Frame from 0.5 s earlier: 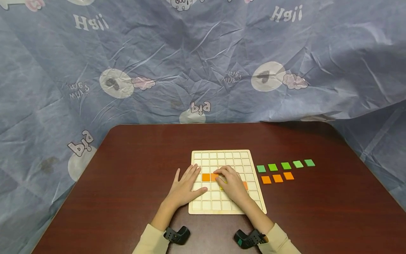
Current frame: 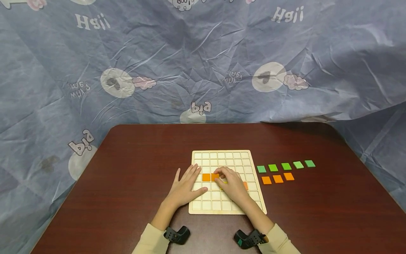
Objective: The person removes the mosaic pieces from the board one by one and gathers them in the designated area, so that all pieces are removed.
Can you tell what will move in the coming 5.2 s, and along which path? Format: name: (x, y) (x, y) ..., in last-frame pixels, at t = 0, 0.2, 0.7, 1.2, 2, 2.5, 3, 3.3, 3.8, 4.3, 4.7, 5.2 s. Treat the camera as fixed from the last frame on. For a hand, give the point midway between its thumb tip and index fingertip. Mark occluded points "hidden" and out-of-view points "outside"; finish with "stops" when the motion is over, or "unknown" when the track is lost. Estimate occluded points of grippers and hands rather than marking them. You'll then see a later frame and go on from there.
orange square tile: (215, 177) (216, 177) (216, 178) (216, 175) (254, 169) (291, 169) (303, 174) stops
right hand: (218, 177) (218, 177) (218, 178) (218, 175) (257, 167) (295, 167) (305, 172) (306, 172) (304, 174) (305, 173) (308, 172) (296, 167)

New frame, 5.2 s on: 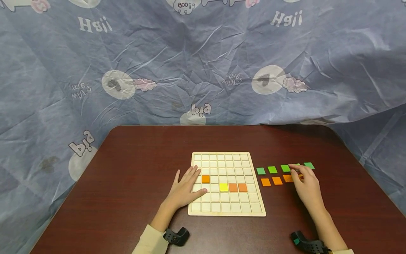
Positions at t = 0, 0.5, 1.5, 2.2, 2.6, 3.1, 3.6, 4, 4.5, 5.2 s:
orange square tile: (206, 179) (206, 179) (206, 179) (205, 179) (205, 179) (205, 179) (206, 178) (206, 178) (206, 178) (213, 172)
right hand: (296, 168) (263, 170) (210, 174) (209, 177) (210, 178) (209, 178) (209, 179) (209, 179) (209, 177) (215, 171)

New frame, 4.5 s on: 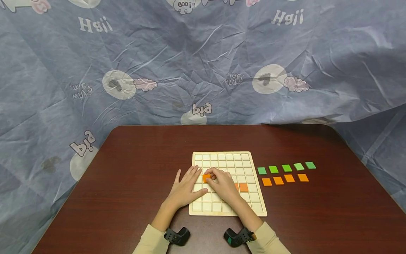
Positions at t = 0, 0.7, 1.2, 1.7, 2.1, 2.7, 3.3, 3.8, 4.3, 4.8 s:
orange square tile: (207, 178) (213, 171) (244, 170) (281, 170) (307, 171) (315, 176) stops
right hand: (209, 177) (216, 171) (248, 168) (286, 166) (313, 165) (321, 172) (318, 175) (319, 175) (320, 172) (279, 167)

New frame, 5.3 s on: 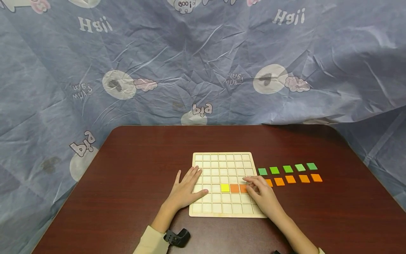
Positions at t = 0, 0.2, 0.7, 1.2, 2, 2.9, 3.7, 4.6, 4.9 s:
salmon-orange square tile: (244, 188) (244, 188) (243, 188) (244, 188) (249, 189) (270, 194) stops
right hand: (249, 183) (248, 185) (247, 187) (248, 188) (251, 188) (272, 192) (272, 192) (260, 190) (245, 187)

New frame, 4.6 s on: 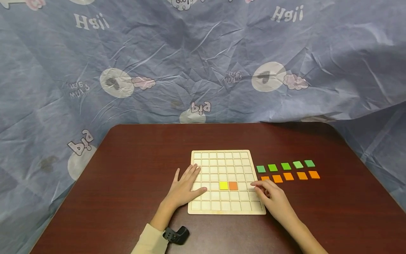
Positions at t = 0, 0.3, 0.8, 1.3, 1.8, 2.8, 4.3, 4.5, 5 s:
salmon-orange square tile: (233, 186) (233, 186) (233, 186) (232, 186) (234, 186) (267, 186) (280, 191) stops
right hand: (258, 188) (243, 185) (235, 183) (234, 186) (235, 186) (268, 183) (283, 187) (283, 186) (279, 182)

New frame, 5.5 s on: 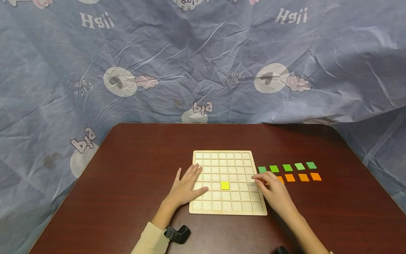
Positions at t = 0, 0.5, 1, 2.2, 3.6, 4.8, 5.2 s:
yellow square tile: (225, 186) (225, 186) (225, 186) (226, 188) (287, 191) (294, 193) (293, 193)
right hand: (258, 181) (233, 184) (231, 185) (231, 188) (292, 188) (299, 189) (298, 190)

